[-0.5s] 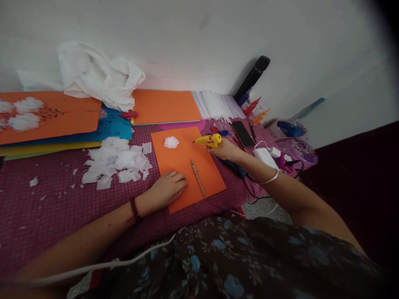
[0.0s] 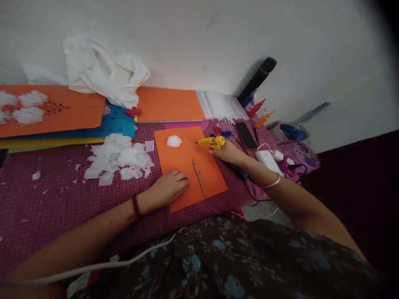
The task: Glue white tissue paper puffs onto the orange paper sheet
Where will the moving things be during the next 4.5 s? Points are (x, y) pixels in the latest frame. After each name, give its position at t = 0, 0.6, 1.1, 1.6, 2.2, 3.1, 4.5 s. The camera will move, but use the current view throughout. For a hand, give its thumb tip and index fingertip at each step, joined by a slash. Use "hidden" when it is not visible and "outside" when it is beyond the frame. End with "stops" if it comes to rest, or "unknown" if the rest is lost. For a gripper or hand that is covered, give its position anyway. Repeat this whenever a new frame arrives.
yellow hot glue gun: (213, 142) (213, 142) (214, 143) (213, 143) (212, 145) (205, 139) (197, 139)
left hand: (186, 186)/(187, 187) (186, 185)/(187, 186) (186, 186)/(187, 187) (186, 186)/(187, 187) (186, 185)/(187, 187) (215, 152)/(212, 154) (211, 158)/(201, 162)
right hand: (209, 152)/(208, 146) (208, 150)/(208, 146) (209, 152)/(210, 148) (209, 151)/(209, 148) (207, 155)/(211, 155) (215, 139)/(210, 136) (233, 110)/(237, 108)

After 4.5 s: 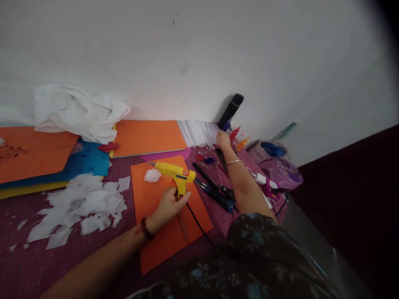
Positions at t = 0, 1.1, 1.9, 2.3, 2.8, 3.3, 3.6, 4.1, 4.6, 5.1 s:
yellow hot glue gun: (176, 174) (181, 175) (183, 174) (180, 172) (175, 167) (173, 168) (174, 167) (173, 166) (180, 169) (177, 167)
long translucent glue stick: hidden hidden hidden (219, 127) (208, 169) (214, 180) (217, 180) (218, 180) (208, 185) (230, 189)
left hand: (190, 194)/(181, 199) (190, 194)/(180, 200) (190, 195)/(181, 201) (190, 193)/(181, 198) (188, 184)/(181, 191) (187, 184)/(180, 191) (188, 184)/(180, 191) (185, 185)/(180, 194) (184, 186)/(175, 195) (193, 187)/(186, 196)
right hand: (213, 138)/(217, 136) (215, 138)/(219, 136) (215, 139)/(218, 136) (219, 133)/(225, 131) (217, 173)/(213, 175) (222, 187)/(217, 189) (225, 186)/(220, 187) (225, 187)/(222, 190) (208, 188)/(212, 198) (196, 207)/(189, 205)

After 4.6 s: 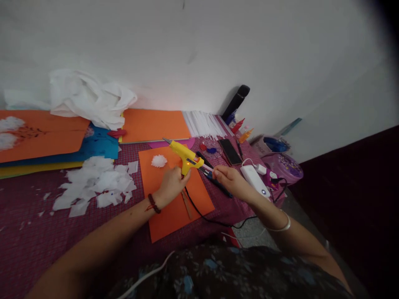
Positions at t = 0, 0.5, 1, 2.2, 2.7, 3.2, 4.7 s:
yellow hot glue gun: (186, 154) (184, 152) (198, 162) (198, 164) (199, 166) (200, 164) hidden
long translucent glue stick: (212, 169) (233, 173) (247, 194) (252, 187) (252, 186) (252, 182) hidden
left hand: (189, 171)/(180, 178) (198, 170)/(191, 178) (205, 185)/(204, 183) (197, 188)/(197, 191) stops
right hand: (212, 172)/(215, 181) (202, 185)/(195, 184) (188, 171)/(189, 167) (192, 173)/(198, 173) stops

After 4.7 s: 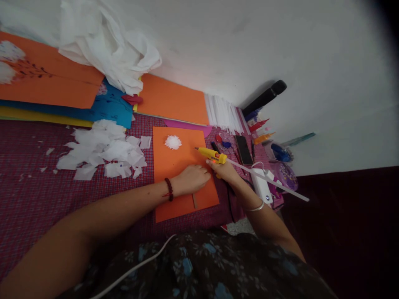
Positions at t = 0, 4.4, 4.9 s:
left hand: (206, 179)/(203, 180) (235, 164)/(235, 167) (233, 162)/(234, 166)

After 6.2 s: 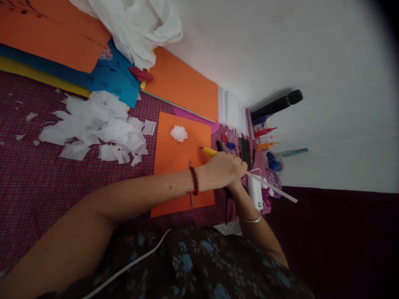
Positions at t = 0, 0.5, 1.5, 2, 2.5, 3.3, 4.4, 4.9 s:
yellow hot glue gun: (211, 152) (228, 149) (258, 159) (267, 163) (269, 165) (270, 172) stops
long translucent glue stick: (263, 181) (272, 119) (254, 155) (250, 164) (249, 166) (255, 173) stops
thin wooden pencil: (190, 165) (190, 165) (190, 165) (190, 165) (190, 165) (190, 165) (223, 185) (224, 179)
left hand: (235, 164)/(234, 169) (233, 116)/(257, 79) (253, 167)/(256, 158) (189, 170)/(185, 156) (174, 182)/(174, 172) (153, 200)/(158, 194) (88, 235)/(121, 203) (125, 179)/(120, 177)
right hand: (224, 158)/(216, 160) (223, 153)/(225, 157) unknown

